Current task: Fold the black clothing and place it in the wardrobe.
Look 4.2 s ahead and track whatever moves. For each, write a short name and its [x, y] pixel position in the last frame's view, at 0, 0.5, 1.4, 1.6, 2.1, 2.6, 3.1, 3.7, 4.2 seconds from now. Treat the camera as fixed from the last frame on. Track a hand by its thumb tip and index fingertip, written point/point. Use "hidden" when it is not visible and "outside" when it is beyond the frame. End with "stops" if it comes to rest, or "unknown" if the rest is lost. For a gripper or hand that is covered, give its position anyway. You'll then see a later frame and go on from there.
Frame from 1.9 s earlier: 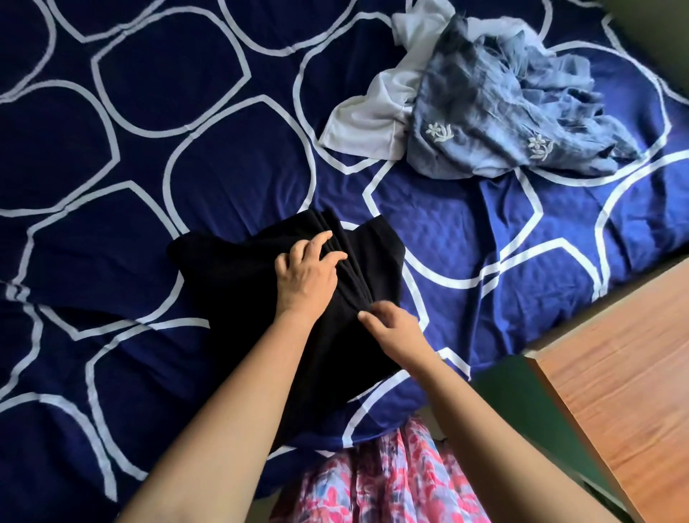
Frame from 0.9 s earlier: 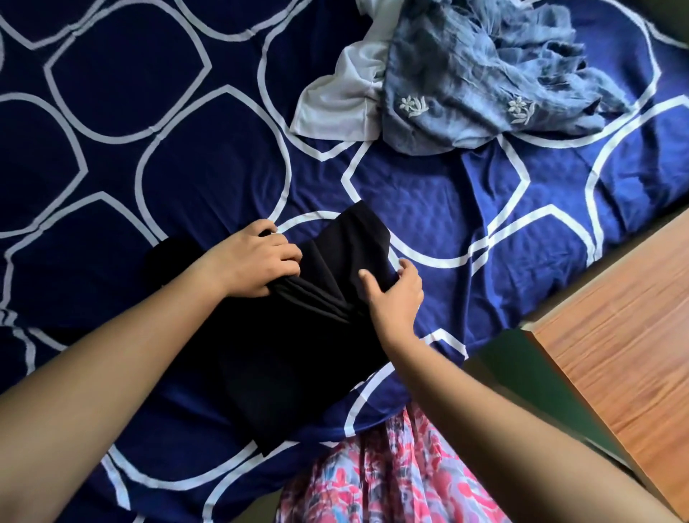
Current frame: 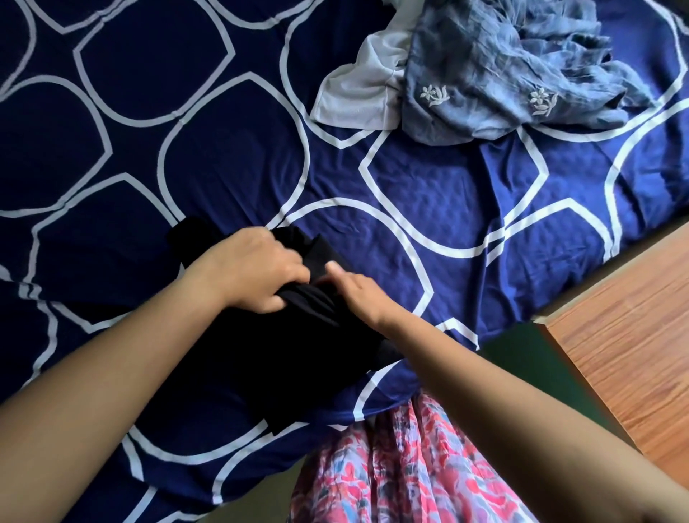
black garment: [296, 334] [325, 312] [297, 304] [300, 306] [308, 335] [308, 341] [271, 288] [302, 310] [292, 313]
left hand: [288, 293]/[299, 278] [317, 269]/[297, 233] [245, 359]/[240, 359] [281, 377]/[276, 376] [268, 423]/[266, 411] [247, 337]/[249, 337] [173, 281]/[190, 277] [255, 375]/[257, 367] [227, 321]/[228, 326]
right hand: [328, 265]/[319, 285] [369, 294]/[385, 285] [377, 315]/[400, 308] [371, 334]/[389, 337] [381, 362]/[401, 355] [328, 305]/[344, 303] [310, 234]/[308, 226] [367, 327]/[371, 309] [331, 294]/[365, 265]

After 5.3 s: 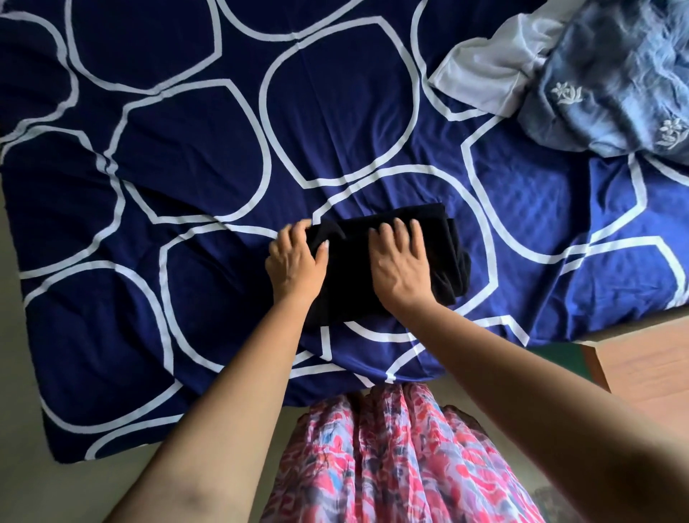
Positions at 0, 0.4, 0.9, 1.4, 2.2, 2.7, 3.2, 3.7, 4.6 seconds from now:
black garment: [361, 264] [367, 275] [372, 294] [464, 18] hidden hidden hidden hidden hidden
left hand: [321, 243]/[305, 224] [322, 241]/[315, 215] [305, 245]/[314, 242] [149, 41]/outside unknown
right hand: [373, 255]/[377, 234] [339, 269]/[365, 211] [355, 282]/[378, 255] [424, 31]/outside unknown

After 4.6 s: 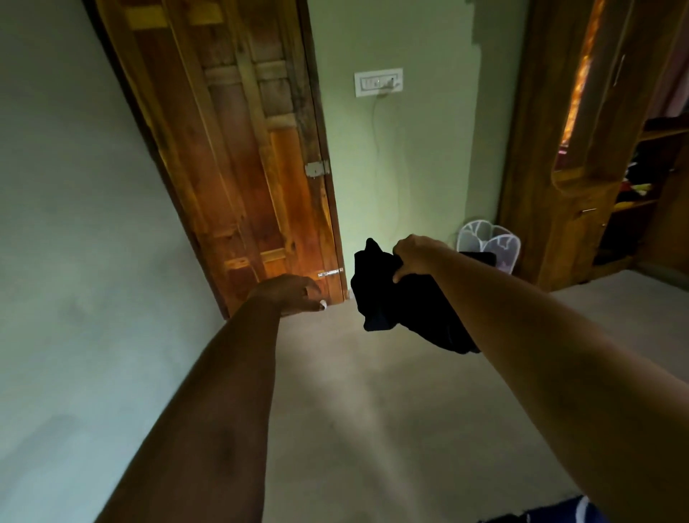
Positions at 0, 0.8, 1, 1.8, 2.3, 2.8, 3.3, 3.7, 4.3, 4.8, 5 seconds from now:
black garment: [418, 300] [499, 217] [531, 207] outside outside outside outside outside outside [675, 103] [661, 96]
left hand: [325, 310]/[321, 290] [444, 214]/[445, 211] [475, 201]/[477, 199] outside outside outside outside outside outside [657, 94]/[657, 94] [648, 81]/[644, 78]
right hand: [393, 284]/[402, 264] [489, 214]/[496, 201] [519, 205]/[535, 197] outside outside outside outside outside outside [666, 106]/[658, 97] [654, 98]/[646, 88]

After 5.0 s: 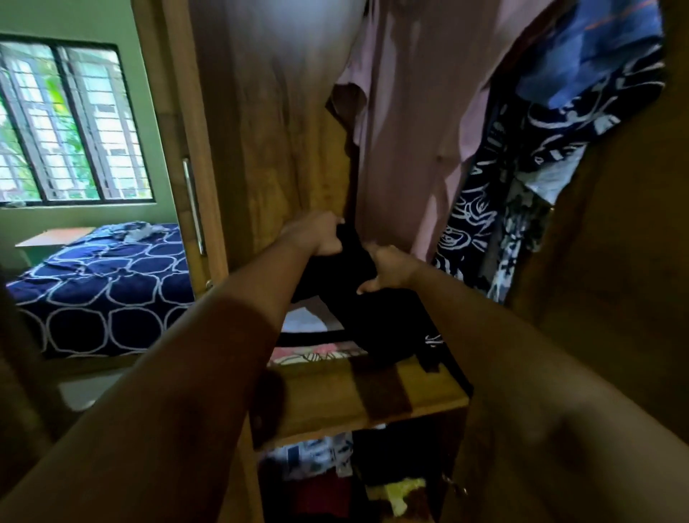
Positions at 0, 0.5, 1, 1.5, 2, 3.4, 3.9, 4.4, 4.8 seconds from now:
black garment: [361, 300] [333, 246] [316, 284] [322, 289] [327, 296] [319, 297] stops
left hand: [334, 243]/[341, 227] [298, 208]/[306, 199] [282, 299]/[279, 302] [278, 271]/[272, 271] [294, 272]/[280, 263] [309, 313]/[302, 305] [329, 379]/[334, 361] [322, 475]/[327, 423] outside
right hand: [359, 295]/[358, 254] [358, 227]/[355, 227] [346, 303]/[339, 276] [348, 286]/[346, 281] [340, 277]/[351, 293] [348, 315]/[355, 294] [391, 380]/[384, 350] [469, 486]/[448, 434] outside

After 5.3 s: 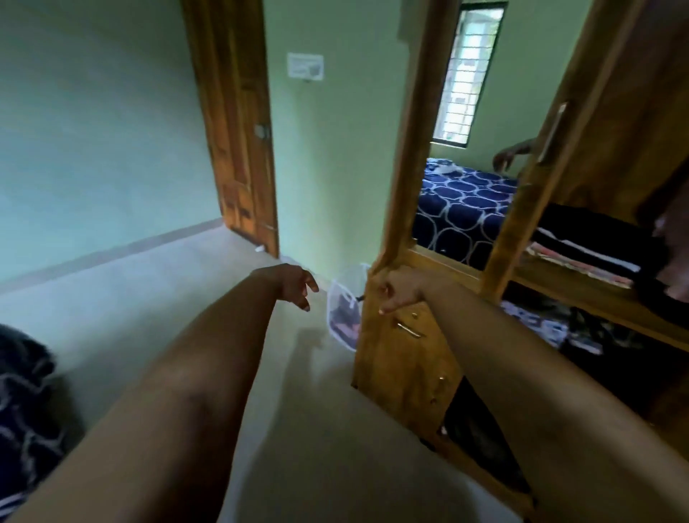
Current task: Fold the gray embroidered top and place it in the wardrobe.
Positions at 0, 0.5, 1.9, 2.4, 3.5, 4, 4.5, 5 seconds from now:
left hand: [302, 308]/[308, 289] [119, 290]/[126, 276] outside outside outside outside outside outside
right hand: [374, 309]/[374, 297] [194, 271]/[200, 264] [51, 157]/[45, 153] outside outside outside outside outside

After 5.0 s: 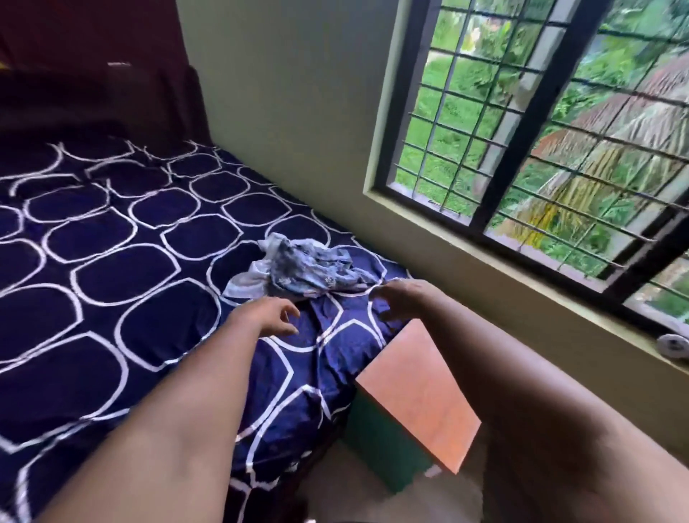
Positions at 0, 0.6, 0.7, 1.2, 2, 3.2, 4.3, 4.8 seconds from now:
gray embroidered top: [312, 267] [312, 267] [312, 267] [314, 269] [327, 266] [310, 285] [276, 271] [297, 321]
left hand: [299, 331]/[297, 314] [310, 286]/[307, 276] [310, 283]/[306, 272] [311, 280]/[315, 258] [303, 266]/[305, 265] [272, 202]/[263, 202] [218, 276]/[231, 288] [126, 226]/[144, 226]
right hand: [377, 316]/[366, 296] [362, 279]/[359, 269] [361, 276]/[358, 268] [348, 291]/[343, 280] [358, 263]/[353, 261] [299, 192]/[306, 189] [284, 39]/[285, 26] [390, 176]/[380, 162]

